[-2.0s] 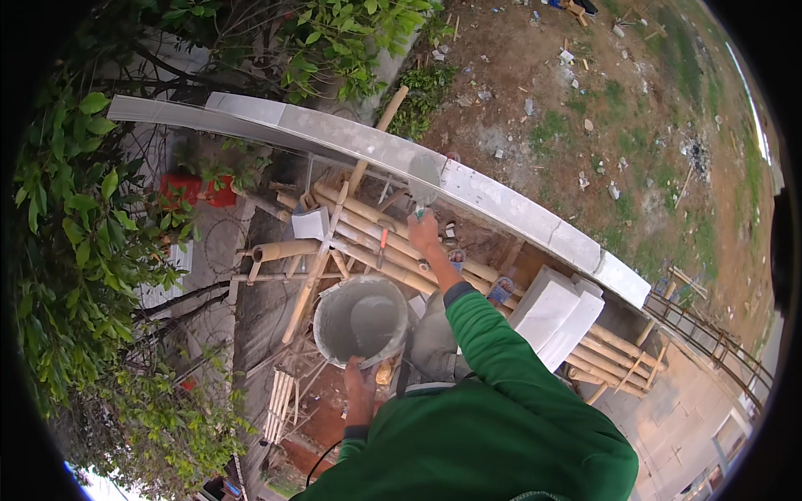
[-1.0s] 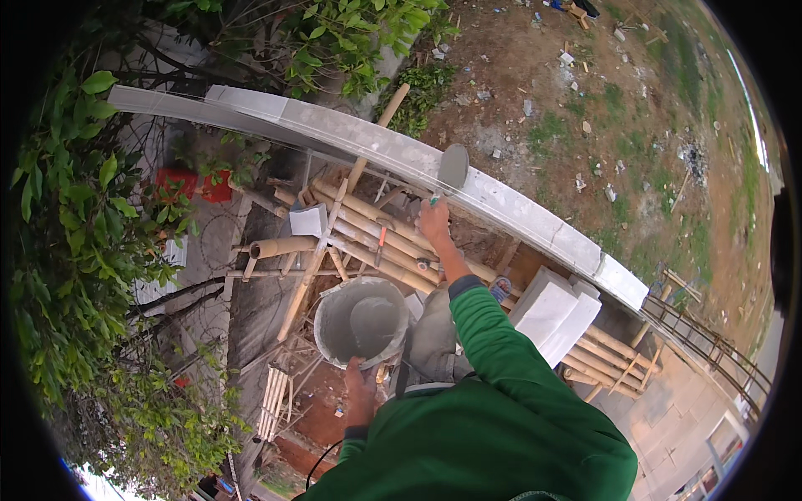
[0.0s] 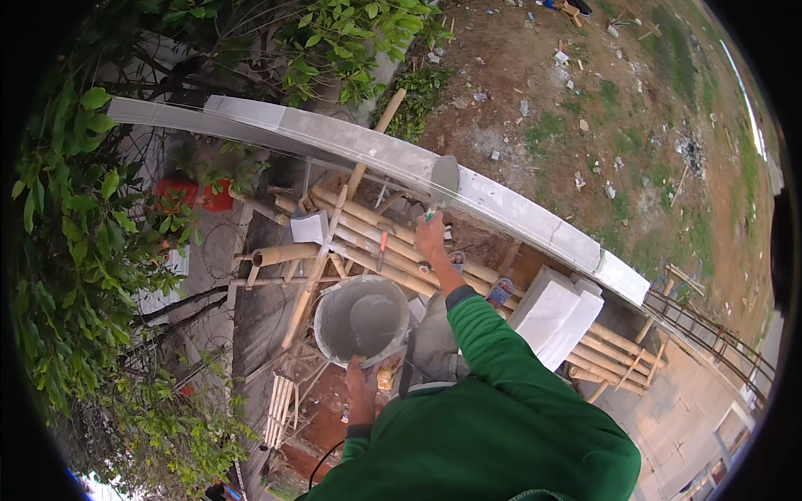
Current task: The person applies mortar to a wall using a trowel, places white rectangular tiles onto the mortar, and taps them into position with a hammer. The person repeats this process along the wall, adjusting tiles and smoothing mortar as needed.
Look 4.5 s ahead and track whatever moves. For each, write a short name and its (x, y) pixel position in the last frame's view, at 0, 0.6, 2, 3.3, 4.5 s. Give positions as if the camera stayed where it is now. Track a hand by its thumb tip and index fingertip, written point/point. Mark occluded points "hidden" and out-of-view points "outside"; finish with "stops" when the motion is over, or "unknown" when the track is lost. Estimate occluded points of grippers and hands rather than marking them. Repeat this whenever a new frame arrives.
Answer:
grey mortar bucket: (362, 321) (364, 318) (489, 295) (480, 308) (519, 314)
trowel with green handle: (442, 187) (403, 203) (553, 306) (631, 284) (528, 298)
left hand: (360, 357)/(362, 352) (361, 354)/(362, 349) (457, 319)/(454, 310) (450, 334)/(448, 332) (495, 347)/(493, 337)
right hand: (418, 215)/(429, 217) (403, 243)/(411, 234) (553, 339)/(552, 333) (623, 309)/(627, 303) (539, 326)/(541, 316)

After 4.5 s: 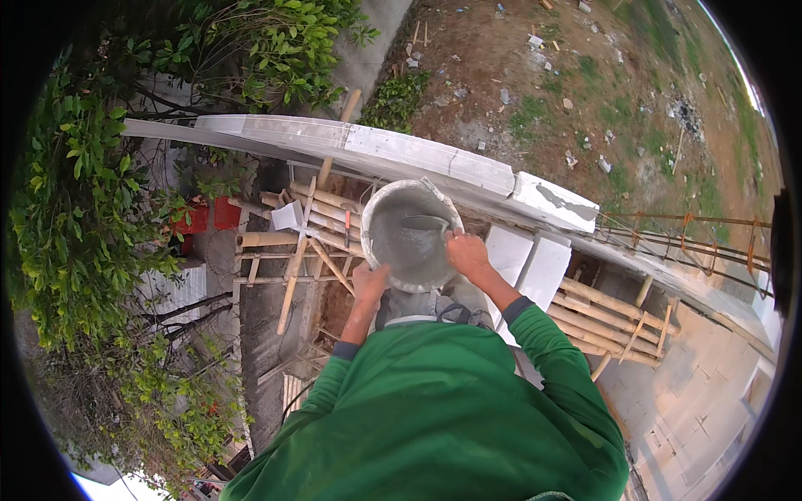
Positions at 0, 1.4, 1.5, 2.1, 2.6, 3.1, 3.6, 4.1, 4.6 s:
grey mortar bucket: (411, 234) (384, 238) (384, 240) (380, 242) (380, 241) (382, 240) (392, 242) (402, 241) (391, 236)
trowel with green handle: (429, 224) (534, 189) (517, 182) (477, 172) (437, 160) (472, 172) (423, 228) (416, 259) (494, 215)
left hand: (389, 266)/(389, 259) (365, 275)/(362, 268) (365, 277)/(362, 269) (361, 281)/(359, 274) (361, 278)/(360, 270) (363, 279)/(361, 271) (380, 276)/(379, 269) (386, 271)/(386, 268) (370, 272)/(368, 264)
right hand: (447, 251)/(451, 243) (543, 212)/(551, 208) (528, 206)/(536, 201) (491, 198)/(498, 191) (455, 188)/(458, 176) (489, 202)/(491, 190) (452, 249)/(453, 238) (435, 270)/(444, 260) (514, 238)/(523, 235)

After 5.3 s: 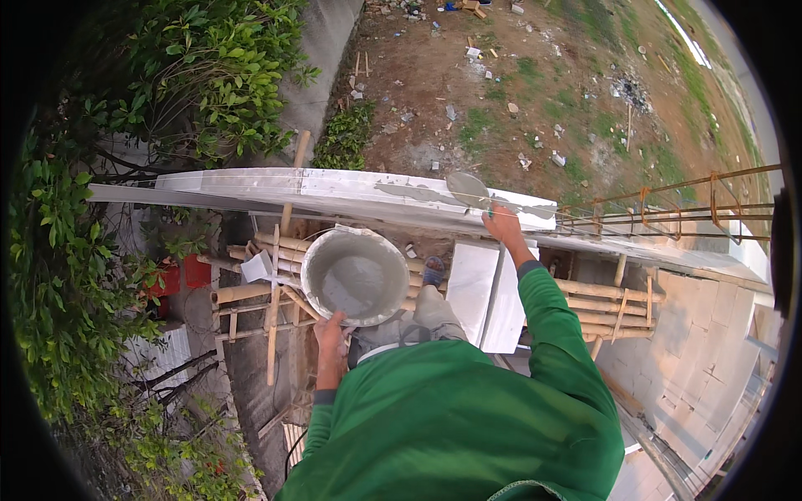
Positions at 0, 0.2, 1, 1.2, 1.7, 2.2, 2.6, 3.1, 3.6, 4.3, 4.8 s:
grey mortar bucket: (355, 276) (353, 276) (311, 268) (302, 265) (307, 273) (283, 264) stops
trowel with green handle: (471, 193) (455, 191) (411, 195) (390, 235) (279, 255) (279, 255) (279, 255) (279, 255) hidden hidden hidden
left hand: (342, 313)/(341, 308) (341, 313)/(339, 309) (314, 301)/(315, 299) (318, 296)/(320, 295) (327, 295)/(329, 297) (309, 275)/(310, 275) (308, 269)/(316, 265) (350, 276)/(350, 277) (331, 265)/(329, 265) (470, 246)/(461, 232) (479, 248)/(470, 244)
right hand: (483, 216)/(493, 208) (461, 218)/(472, 212) (402, 222)/(409, 217) (381, 260)/(385, 265) (381, 294)/(390, 288) (431, 297)/(446, 276) (427, 298)/(444, 278) (419, 299)/(434, 294) (441, 332)/(454, 330) (450, 358)/(444, 369) (457, 362)/(444, 361)

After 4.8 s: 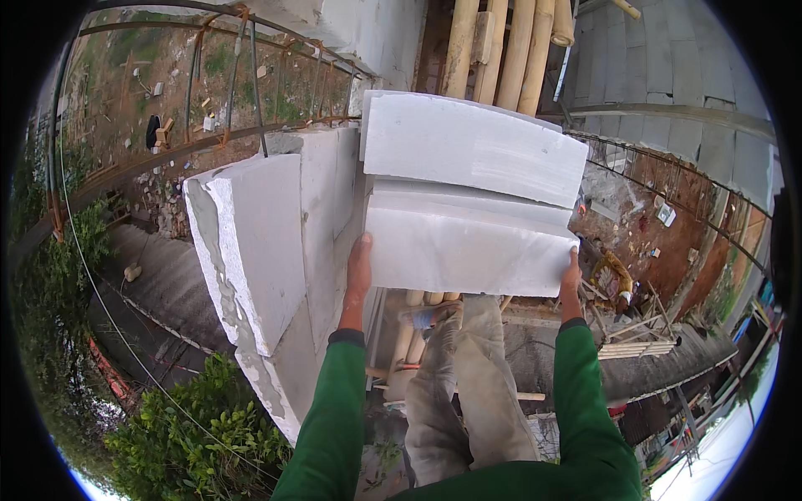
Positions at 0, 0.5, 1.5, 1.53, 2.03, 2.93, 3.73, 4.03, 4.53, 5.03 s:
white rectangular block: (470, 252) (475, 242) (476, 268) (479, 268) outside hidden (166, 452) (185, 413) (206, 390) (213, 379)
left hand: (368, 234)/(371, 231) (364, 214)/(358, 230) (443, 246)/(450, 223) (447, 251)/(453, 228) (395, 496)/(365, 474) outside (233, 485)/(183, 470) (248, 454)/(195, 431) (263, 434)/(209, 411) (269, 430)/(217, 406)
right hand: (574, 247)/(567, 256) (575, 233)/(584, 239) (526, 271)/(529, 232) (528, 272)/(532, 234) (521, 466)/(471, 453) unknown

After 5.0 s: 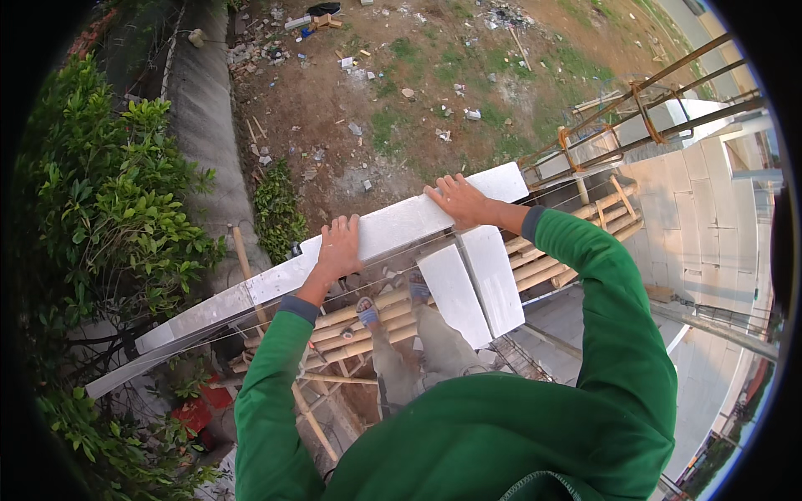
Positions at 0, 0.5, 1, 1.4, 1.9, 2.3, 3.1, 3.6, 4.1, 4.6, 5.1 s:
hammer with orange handle: hidden hidden hidden hidden hidden hidden hidden hidden (320, 355) (321, 356) (321, 331)
left hand: (358, 264)/(354, 219) (357, 264)/(353, 219) (358, 265)/(355, 220) (360, 268)/(355, 221) (238, 243)/(238, 228) (354, 346)/(353, 336) (349, 355)/(349, 354) (389, 354)/(387, 350) (378, 357)/(378, 370) (365, 363)/(366, 375) (369, 358)/(371, 372)
right hand: (458, 220)/(429, 189) (456, 221)/(426, 190) (458, 223)/(429, 190) (458, 223)/(429, 189) (515, 129)/(518, 106) (501, 315)/(498, 303) (461, 319)/(464, 320) (416, 318)/(434, 311) (356, 332)/(356, 327) (316, 350)/(321, 353) (332, 337)/(337, 335)

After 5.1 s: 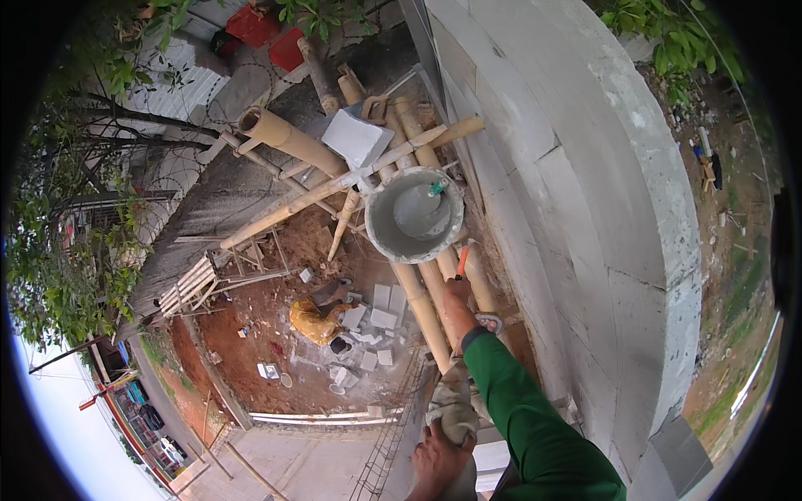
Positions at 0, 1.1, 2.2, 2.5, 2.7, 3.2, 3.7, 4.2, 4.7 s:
hammer with orange handle: (462, 262) outside outside outside outside outside hidden outside outside
left hand: (472, 436)/(436, 424) outside/(650, 499) (657, 481)/(692, 444) unknown
right hand: (450, 279)/(451, 283) outside outside outside outside outside outside outside outside

